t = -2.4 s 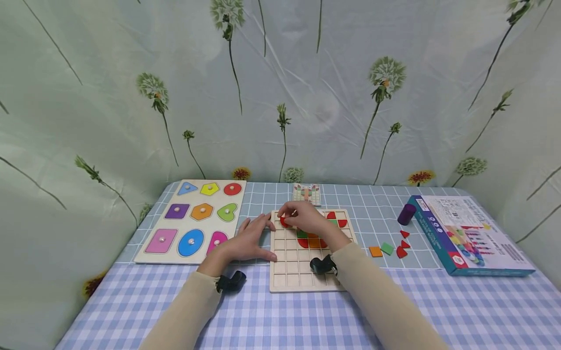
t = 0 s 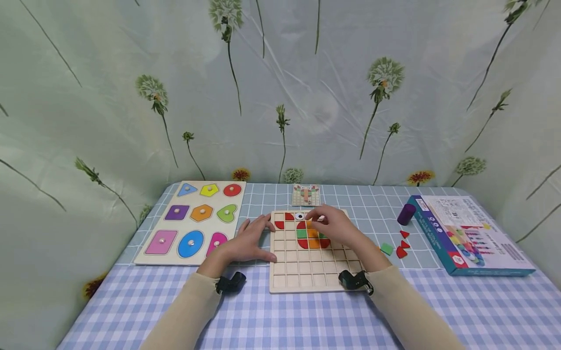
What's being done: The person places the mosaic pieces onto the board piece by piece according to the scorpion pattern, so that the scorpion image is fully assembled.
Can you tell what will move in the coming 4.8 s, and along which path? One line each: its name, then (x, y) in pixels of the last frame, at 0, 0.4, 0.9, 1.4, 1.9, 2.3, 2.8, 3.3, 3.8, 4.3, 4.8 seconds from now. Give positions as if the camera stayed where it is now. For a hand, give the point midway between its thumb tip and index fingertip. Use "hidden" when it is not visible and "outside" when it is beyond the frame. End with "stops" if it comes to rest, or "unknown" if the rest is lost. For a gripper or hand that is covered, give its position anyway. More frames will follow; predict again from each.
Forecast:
green square tile: (387, 249) (387, 249) (387, 249) (387, 249) (387, 249) (385, 246) (380, 240) (370, 231) (358, 225) (341, 225) (326, 223)
right hand: (306, 224) (326, 224) (342, 235) (362, 240) (378, 251) (380, 252) (374, 246) (366, 233) (355, 227) (341, 226) (325, 224)

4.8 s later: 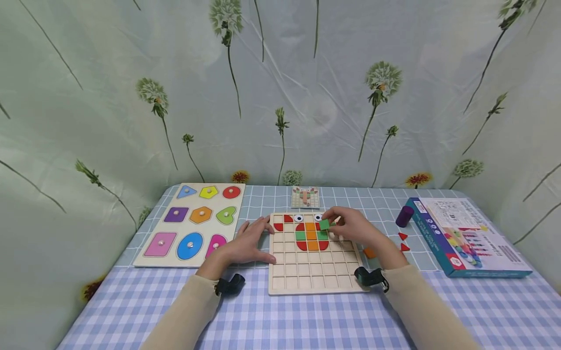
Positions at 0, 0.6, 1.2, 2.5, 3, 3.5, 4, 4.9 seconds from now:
green square tile: (324, 225) (308, 224) (297, 226) (289, 228) stops
right hand: (324, 226) (306, 226) (296, 226) (285, 231) (297, 234) (319, 241) (340, 242) (362, 255)

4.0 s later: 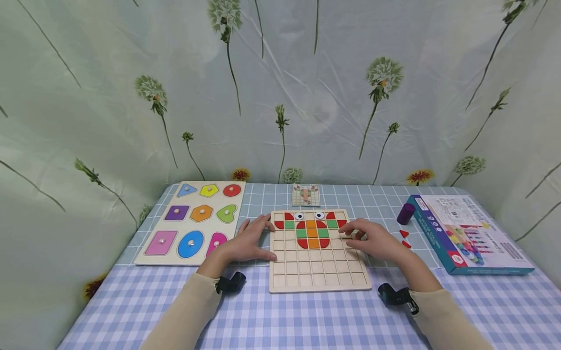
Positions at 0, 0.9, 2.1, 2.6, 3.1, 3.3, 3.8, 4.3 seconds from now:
orange square tile: hidden (372, 250) (356, 238) (346, 240) (332, 243) (326, 245) (316, 249) (315, 251)
right hand: (341, 240) (363, 253) (350, 241) (340, 242) (327, 246) (321, 249) (312, 252) (311, 256)

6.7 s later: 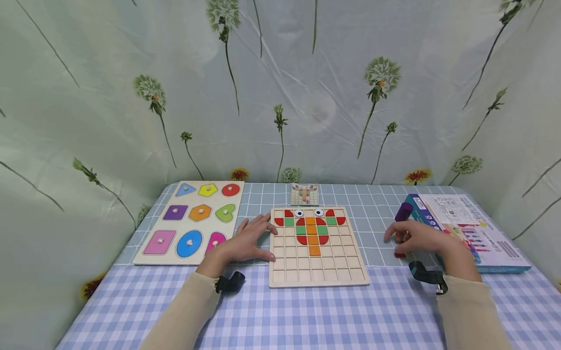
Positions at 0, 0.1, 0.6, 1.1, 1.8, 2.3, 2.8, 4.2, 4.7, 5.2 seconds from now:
red quarter-circle tile: (400, 255) (400, 255) (399, 252) (399, 247) (375, 232) (356, 232) (342, 242) (317, 260) stops
right hand: (387, 249) (391, 251) (394, 257) (393, 254) (370, 236) (352, 233) (336, 242) (313, 259) (312, 265) (314, 264)

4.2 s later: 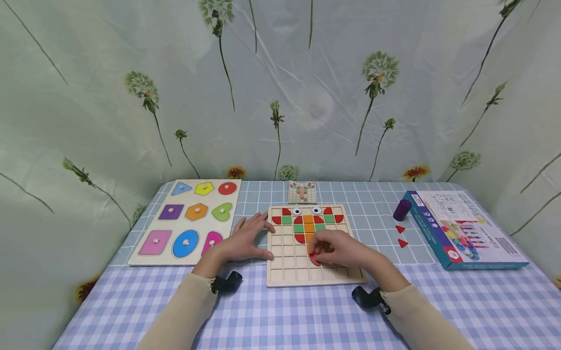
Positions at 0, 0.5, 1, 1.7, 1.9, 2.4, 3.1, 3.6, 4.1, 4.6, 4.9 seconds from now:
red triangle tile: (402, 243) (402, 243) (402, 243) hidden hidden hidden (405, 247) (385, 241) (368, 234) (346, 238) (335, 245)
right hand: (310, 258) (309, 264) (311, 263) (348, 234) (362, 233) (388, 239) (398, 247) (381, 243) (363, 239) (342, 240) (333, 246)

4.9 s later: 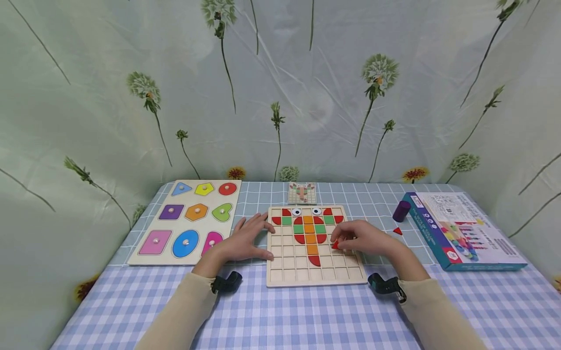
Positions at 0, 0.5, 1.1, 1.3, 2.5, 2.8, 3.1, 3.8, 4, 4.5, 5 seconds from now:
red triangle tile: (335, 245) (327, 259) stops
red triangle tile: (398, 231) (398, 231) (398, 231) (398, 231) (398, 231) (398, 231) (398, 231) (395, 229) (390, 231) (381, 231) (363, 234)
right hand: (333, 247) (324, 259) (321, 264) (322, 264) (365, 225) (379, 221) (392, 229) (392, 234) (388, 235) (376, 235) (359, 235)

